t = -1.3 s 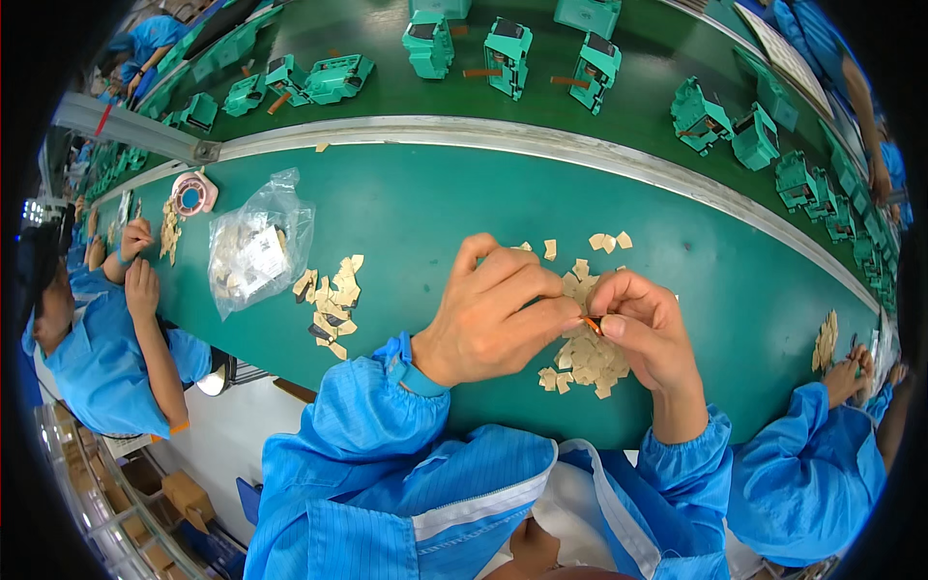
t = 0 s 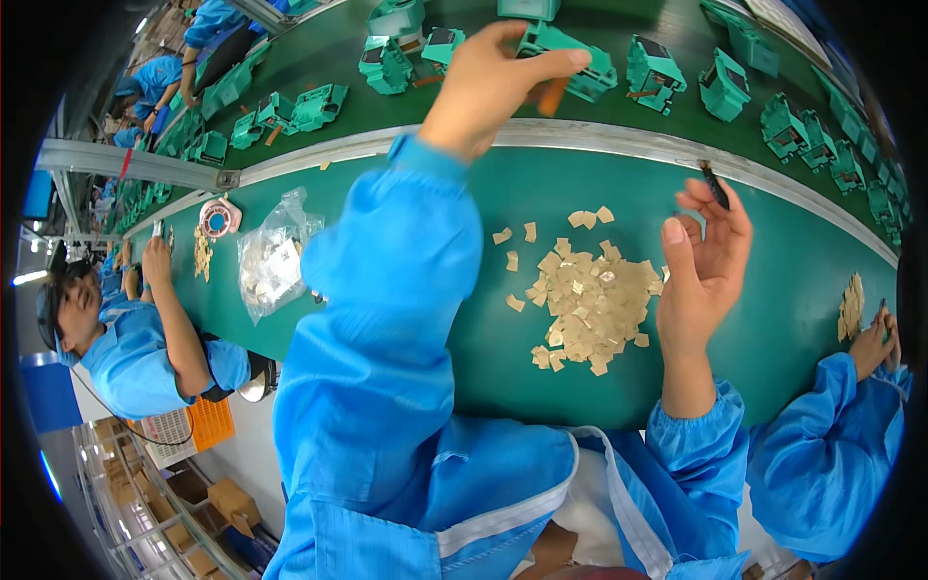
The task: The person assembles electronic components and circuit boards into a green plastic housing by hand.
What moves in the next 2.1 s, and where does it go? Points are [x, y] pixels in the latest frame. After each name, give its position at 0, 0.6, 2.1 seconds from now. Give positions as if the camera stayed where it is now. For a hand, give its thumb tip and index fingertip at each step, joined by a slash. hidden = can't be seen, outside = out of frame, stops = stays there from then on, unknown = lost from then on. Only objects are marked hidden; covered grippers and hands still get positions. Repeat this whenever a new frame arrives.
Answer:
green plastic housing: [568, 64] [557, 217] [529, 228]
small black adhesive strip: [715, 186] [654, 176] [607, 258]
left hand: [568, 60]/[547, 40] [565, 259]/[529, 181] [550, 253]/[501, 188]
right hand: [666, 224]/[708, 178] [585, 259]/[658, 172] [586, 269]/[597, 253]

